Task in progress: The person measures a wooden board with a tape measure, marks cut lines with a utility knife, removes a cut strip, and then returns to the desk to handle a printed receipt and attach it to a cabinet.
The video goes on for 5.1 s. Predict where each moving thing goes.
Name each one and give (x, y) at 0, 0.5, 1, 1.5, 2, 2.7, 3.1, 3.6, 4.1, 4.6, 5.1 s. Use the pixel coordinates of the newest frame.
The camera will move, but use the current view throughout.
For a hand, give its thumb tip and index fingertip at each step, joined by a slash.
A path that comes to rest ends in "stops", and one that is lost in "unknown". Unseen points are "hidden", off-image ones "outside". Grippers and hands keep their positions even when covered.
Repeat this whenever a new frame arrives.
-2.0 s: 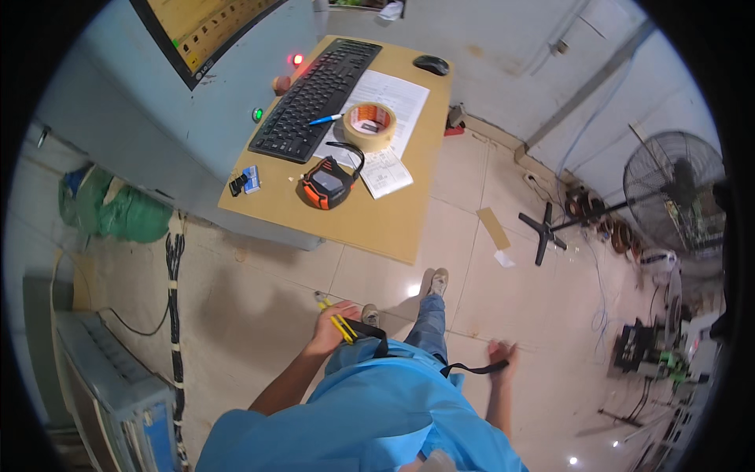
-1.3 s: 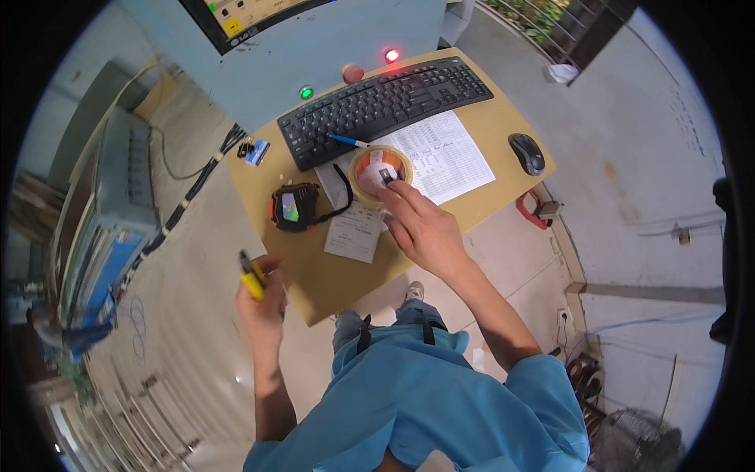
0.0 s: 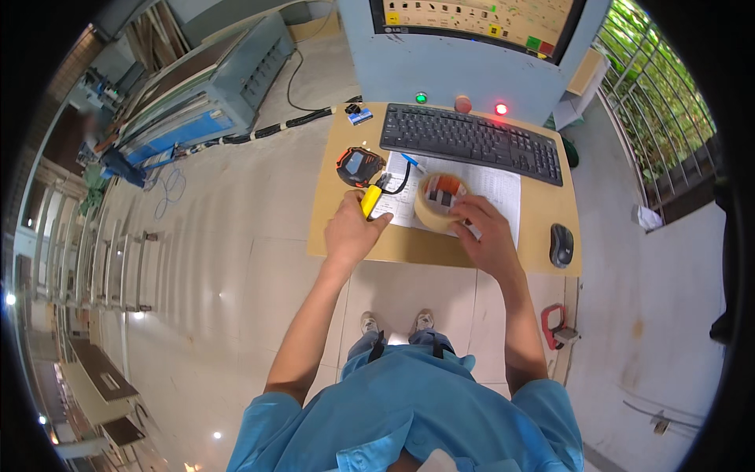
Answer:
yellow utility knife: (372, 198) (368, 202) (378, 199) (355, 198) (343, 164) (336, 159) (345, 135) (331, 171) (355, 165) (360, 171) (360, 171)
roll of masking tape: (442, 199) (409, 152) (493, 207) (497, 215) stops
black and orange tape measure: (360, 166) (360, 166) (360, 166) (360, 166) (361, 165) (352, 159) (359, 134) (355, 130) stops
blue and white marker pen: (414, 163) (414, 163) (414, 163) (414, 163) (422, 173) (410, 202) (424, 221) (530, 241) (539, 246) (498, 249) (511, 248)
left hand: (388, 220)/(362, 203) (384, 225)/(366, 217) (393, 219)/(366, 198) (373, 209)/(355, 197) (368, 185)/(343, 153) (359, 177)/(331, 150) (366, 151)/(334, 127) (340, 182)/(331, 169) (356, 177)/(348, 160) (437, 244)/(443, 217) (440, 248)/(448, 218)
right hand: (455, 224)/(455, 209) (431, 179)/(428, 164) (497, 234)/(500, 217) (429, 191)/(431, 181) (432, 194)/(436, 185) (427, 215)/(434, 199) (429, 224)/(434, 208) (513, 244)/(505, 244) (524, 250)/(518, 248) (493, 254)/(501, 236) (496, 252)/(504, 232)

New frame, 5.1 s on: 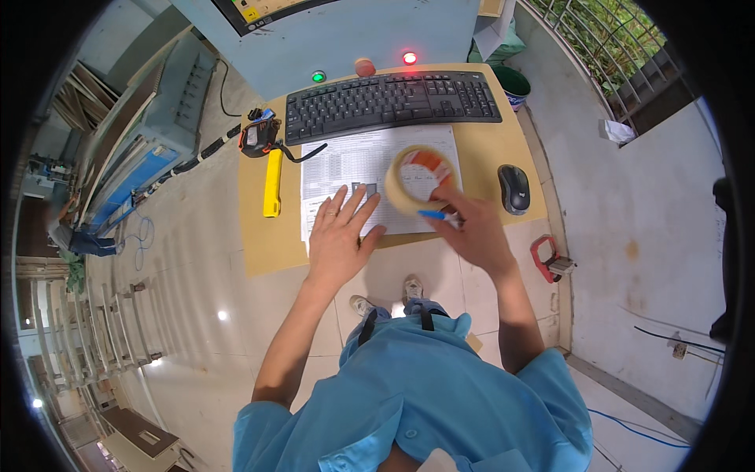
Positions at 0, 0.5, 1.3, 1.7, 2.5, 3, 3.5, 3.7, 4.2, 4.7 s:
roll of masking tape: (421, 181) (348, 204) (356, 219) (319, 272) (334, 239) (347, 213) (397, 165) (390, 166) (371, 167) (371, 167)
blue and white marker pen: (441, 216) (364, 238) (380, 237) (350, 293) (359, 265) (383, 227) (422, 186) (423, 179) (366, 174) (381, 161)
left hand: (376, 229)/(375, 196) (336, 234)/(322, 199) (307, 209)/(307, 190) (307, 211)/(307, 190) (311, 213)/(310, 192) (314, 208)/(310, 189) (315, 206)/(311, 188) (313, 207)/(306, 187) (232, 269)/(224, 253) (240, 308)/(239, 299)
right hand: (433, 219)/(437, 195) (370, 246)/(366, 220) (385, 250)/(377, 232) (359, 294)/(347, 277) (371, 270)/(359, 250) (387, 237)/(379, 217) (415, 196)/(418, 176) (418, 177)/(428, 155) (373, 185)/(383, 176) (385, 176)/(404, 163)

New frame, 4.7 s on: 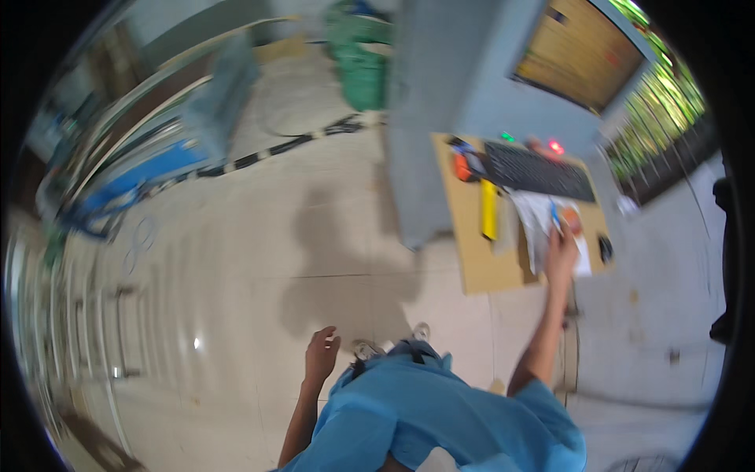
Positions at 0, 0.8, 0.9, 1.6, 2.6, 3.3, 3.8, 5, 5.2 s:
blue and white marker pen: (557, 221) (442, 236) (382, 211) (270, 164) (258, 168) (259, 173) (403, 320) (523, 244) (517, 243)
small printed paper slip: (523, 270) (523, 270) (523, 270) (523, 270) (254, 162) (248, 160) (390, 293) (519, 253) (516, 253)
left hand: (338, 340)/(333, 330) (380, 258)/(381, 252) (345, 283)/(344, 280) (220, 240)/(222, 245) (232, 185)/(237, 182) (242, 157)/(248, 158) (360, 279)/(370, 279) (514, 264)/(507, 269) (513, 266)/(508, 269)
right hand: (554, 231)/(559, 224) (430, 230)/(430, 222) (373, 217)/(372, 210) (262, 163)/(269, 166) (252, 168)/(255, 166) (249, 162)/(258, 160) (391, 295)/(396, 294) (526, 248)/(526, 262) (522, 247)/(520, 261)

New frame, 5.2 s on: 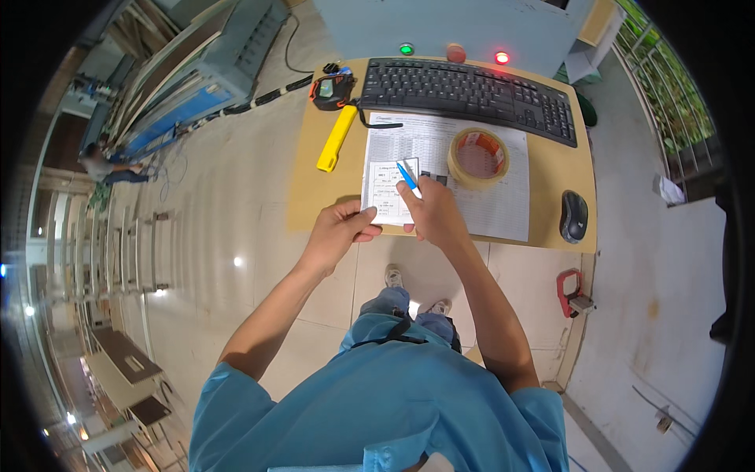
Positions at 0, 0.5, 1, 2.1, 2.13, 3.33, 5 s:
blue and white marker pen: (409, 181) (499, 183) (515, 182) stops
small printed paper slip: (392, 192) (378, 192) (367, 198) (367, 200) (367, 201) (350, 213) (370, 193)
left hand: (373, 209)/(379, 212) (361, 211)/(371, 209) (350, 213)/(350, 214) (350, 216)/(348, 216) (351, 214)/(348, 216) (332, 229)/(332, 229) (355, 212)/(355, 216)
right hand: (399, 185)/(409, 204) (488, 187)/(505, 181) (616, 33)/(611, 31) unknown

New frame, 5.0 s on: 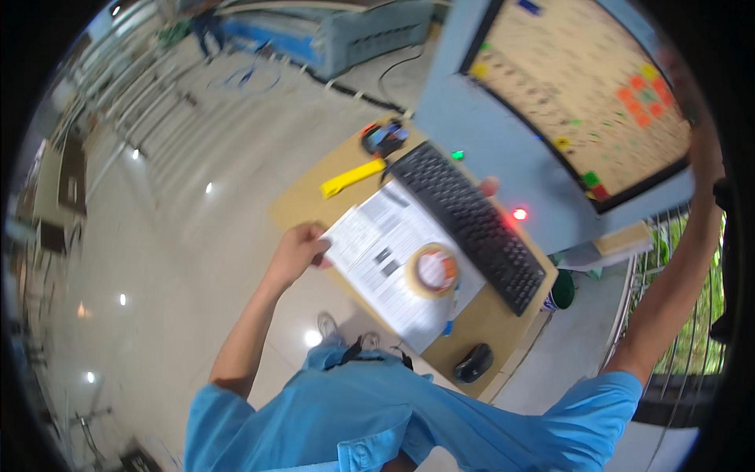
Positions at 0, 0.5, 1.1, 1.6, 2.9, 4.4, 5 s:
small teal stapler: hidden (349, 227) (359, 234) (352, 238) (646, 223) hidden hidden
long printed receipt strip: hidden hidden hidden hidden hidden (429, 37) (515, 39)
left hand: (328, 242)/(325, 244) (337, 246)/(335, 247) (339, 247)/(337, 244) (337, 252)/(335, 250) (321, 229)/(320, 227) (271, 128)/(276, 121) (225, 126)/(225, 131)
right hand: (643, 45)/(639, 34) (357, 235)/(349, 219) (366, 248)/(358, 232) (351, 257)/(340, 245) (655, 205)/(662, 206) (414, 62)/(445, 71) (517, 36)/(539, 60)

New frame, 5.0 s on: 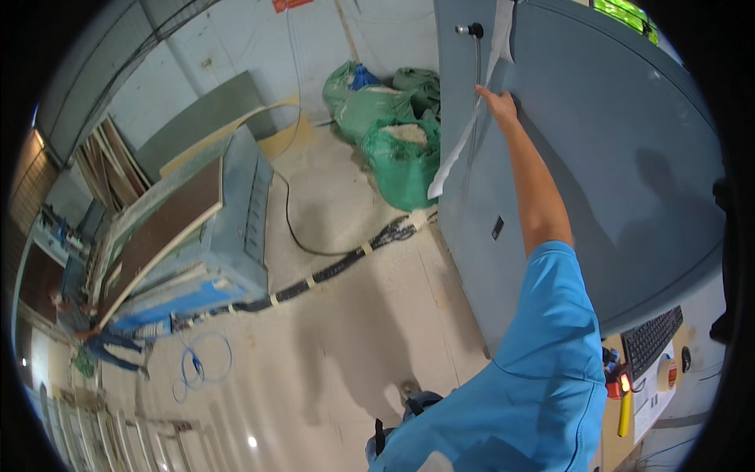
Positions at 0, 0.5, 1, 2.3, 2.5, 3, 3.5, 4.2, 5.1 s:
long printed receipt strip: (481, 94) (486, 80) (443, 96) (422, 77) (422, 77) (481, 52) stops
black binder clip: hidden outside outside outside outside outside outside outside (501, 19)
left hand: (299, 464)/(307, 466) (274, 350)/(276, 354) (273, 243)/(275, 246) (314, 236)/(315, 240) (358, 156)/(368, 151) (509, 20)/(512, 21) (508, 13)/(520, 21) (508, 12)/(521, 21) (509, 5)/(519, 17)
right hand: (477, 88)/(503, 96) (488, 97)/(489, 96) (459, 131)/(464, 129) (493, 128)/(511, 131) (523, 40)/(542, 51) (544, 8)/(548, 26) (537, 1)/(552, 14) outside/(549, 22) (522, 23)/(528, 32)

